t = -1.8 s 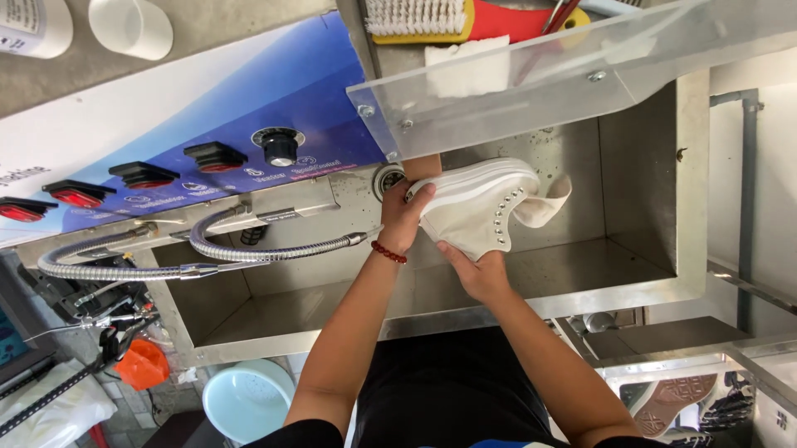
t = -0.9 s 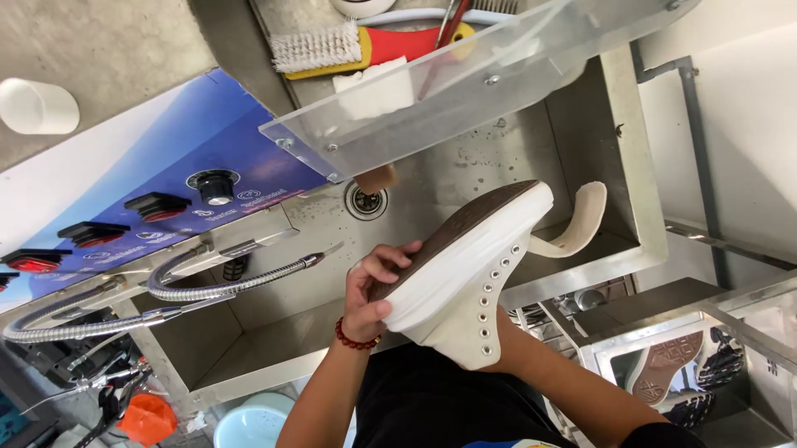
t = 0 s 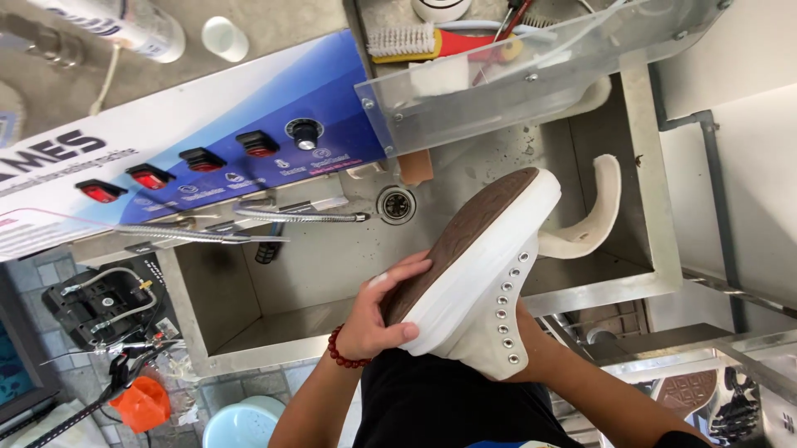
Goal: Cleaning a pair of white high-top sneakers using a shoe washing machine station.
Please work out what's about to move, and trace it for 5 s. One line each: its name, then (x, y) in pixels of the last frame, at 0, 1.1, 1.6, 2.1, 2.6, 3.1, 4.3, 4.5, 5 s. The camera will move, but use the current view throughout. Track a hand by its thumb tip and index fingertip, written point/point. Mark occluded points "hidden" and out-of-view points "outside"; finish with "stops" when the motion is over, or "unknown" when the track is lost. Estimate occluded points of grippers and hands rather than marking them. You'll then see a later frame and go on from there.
white high-top sneaker: (473, 274) (313, 296) (296, 230) (291, 241) (285, 247) (295, 241) (276, 246) (277, 257) (281, 263)
left hand: (414, 332)/(428, 265) (278, 313)/(288, 280) (279, 233)/(278, 221) (269, 234)/(275, 225) (251, 251)/(268, 236) (268, 233)/(277, 227) (265, 259)/(250, 235) (272, 286)/(249, 255) (229, 276)/(249, 255)
right hand: (463, 352)/(450, 307) (352, 272)/(325, 277) (303, 224)/(307, 215) (290, 223)/(284, 209) (297, 249)/(302, 231) (307, 227)/(305, 220) (289, 248)/(290, 232) (294, 269)/(292, 247) (301, 281)/(299, 259)

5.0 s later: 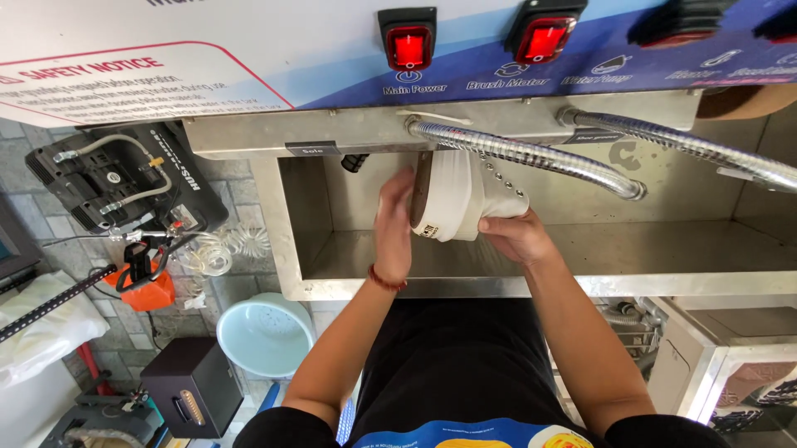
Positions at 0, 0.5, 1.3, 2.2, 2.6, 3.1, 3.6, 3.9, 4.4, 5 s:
white high-top sneaker: (461, 195) (461, 211) (463, 175) (462, 213) (457, 218) (457, 209) (460, 214) (454, 210) (463, 206) (457, 230)
left hand: (401, 205)/(410, 174) (426, 142)/(447, 133) (418, 102)/(439, 102) (416, 141)/(428, 125) (431, 151)/(439, 127) (424, 114)/(427, 122) (430, 127)/(432, 126) (417, 131)/(425, 122) (434, 162)/(438, 125) (420, 159)/(445, 139)
right hand: (483, 224)/(473, 190) (480, 255)/(473, 224) (488, 197)/(479, 171) (484, 265)/(479, 246) (476, 272)/(474, 242) (474, 256)/(470, 231) (475, 263)/(470, 242) (471, 263)/(468, 252) (481, 255)/(474, 244) (491, 231)/(470, 208)

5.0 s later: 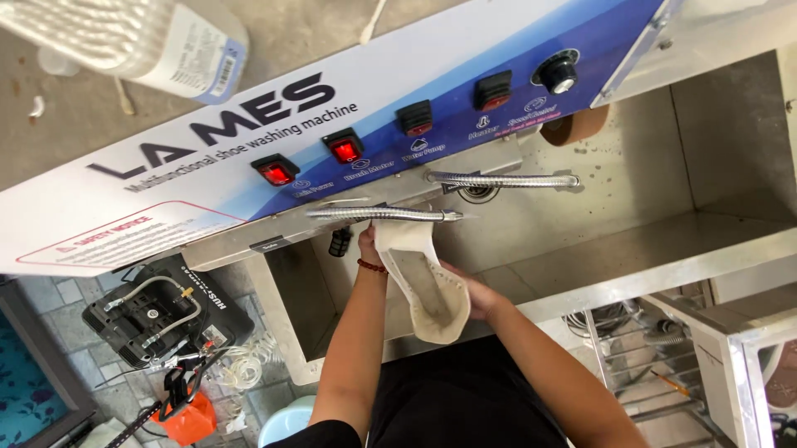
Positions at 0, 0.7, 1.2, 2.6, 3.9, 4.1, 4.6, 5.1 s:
white high-top sneaker: (421, 280) (408, 255) (376, 237) (595, 257) outside outside outside outside
left hand: (376, 230)/(394, 210) (363, 208)/(368, 202) (366, 200)/(364, 193) (510, 229)/(511, 220) outside (729, 436)/(725, 418) (711, 434)/(706, 416) outside
right hand: (442, 272)/(427, 259) (424, 243)/(426, 227) (399, 216)/(399, 193) (660, 282)/(618, 262) outside outside outside outside

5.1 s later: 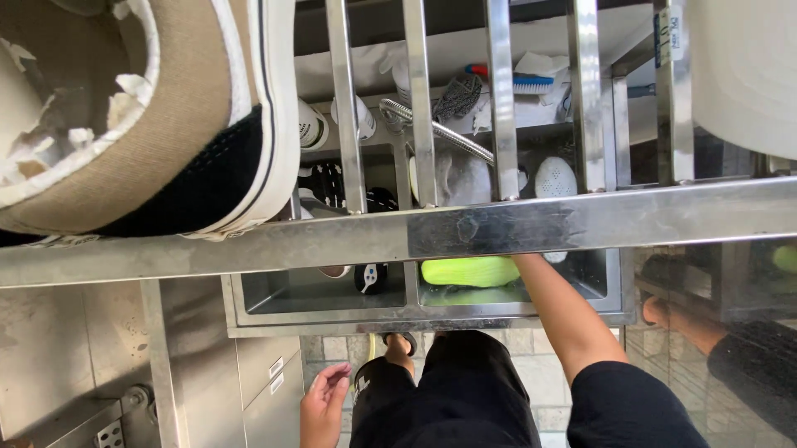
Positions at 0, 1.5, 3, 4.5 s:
white high-top sneaker: (463, 178) (492, 202) (553, 236) outside
left hand: (344, 380)/(344, 366) (485, 229)/(472, 208) (485, 216)/(497, 214) outside
right hand: (505, 195)/(497, 199) (525, 220)/(515, 219) (543, 297)/(597, 248) outside

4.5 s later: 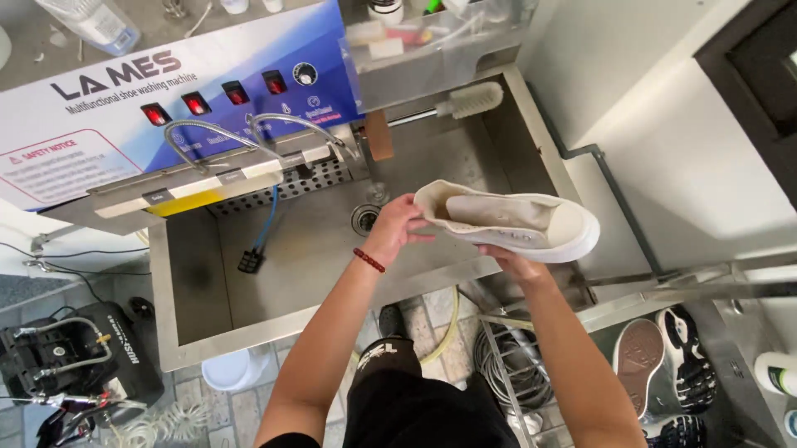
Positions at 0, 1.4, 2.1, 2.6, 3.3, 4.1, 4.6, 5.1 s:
white high-top sneaker: (511, 224) (507, 135) (491, 144) (529, 145) (505, 116) (460, 110) stops
left hand: (412, 194)/(429, 191) (543, 172)/(541, 120) (472, 63)/(460, 74) (513, 69)/(509, 67) (465, 61)/(461, 57) (424, 90)/(416, 88) (484, 74)/(475, 72) (477, 74)/(470, 74)
right hand: (484, 242)/(486, 205) (491, 174)/(494, 152) (508, 171)/(486, 172) (552, 168)/(526, 167) (526, 115)/(533, 108) (459, 120)/(479, 105) (448, 118)/(458, 113) (438, 115)/(440, 114)

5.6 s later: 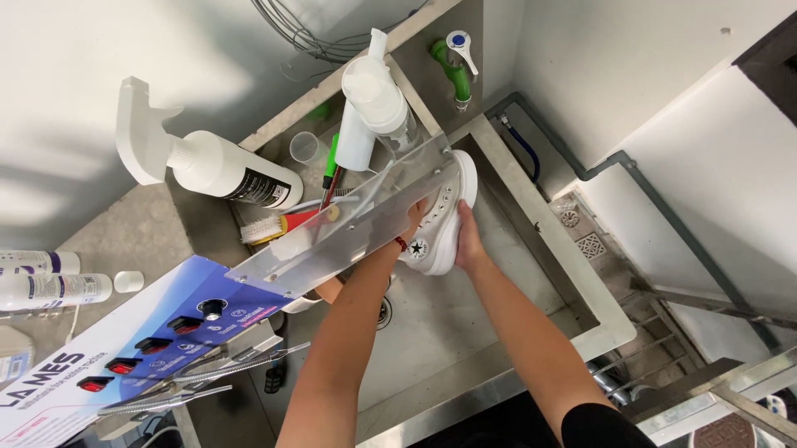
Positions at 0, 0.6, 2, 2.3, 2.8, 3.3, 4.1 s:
white high-top sneaker: (441, 221) (438, 226) (470, 213) (481, 211) (485, 211) (501, 202) (493, 213)
left hand: (417, 205)/(423, 181) (403, 221)/(399, 207) (456, 205)/(453, 174) (465, 197)/(468, 170) (463, 194)/(458, 183) (475, 187)/(464, 156) (449, 201)/(463, 180)
right hand: (462, 203)/(443, 208) (451, 210)/(442, 219) (475, 201)/(475, 191) (491, 196)/(486, 188) (492, 199)/(493, 190) (510, 194)/(507, 176) (497, 202)/(506, 179)

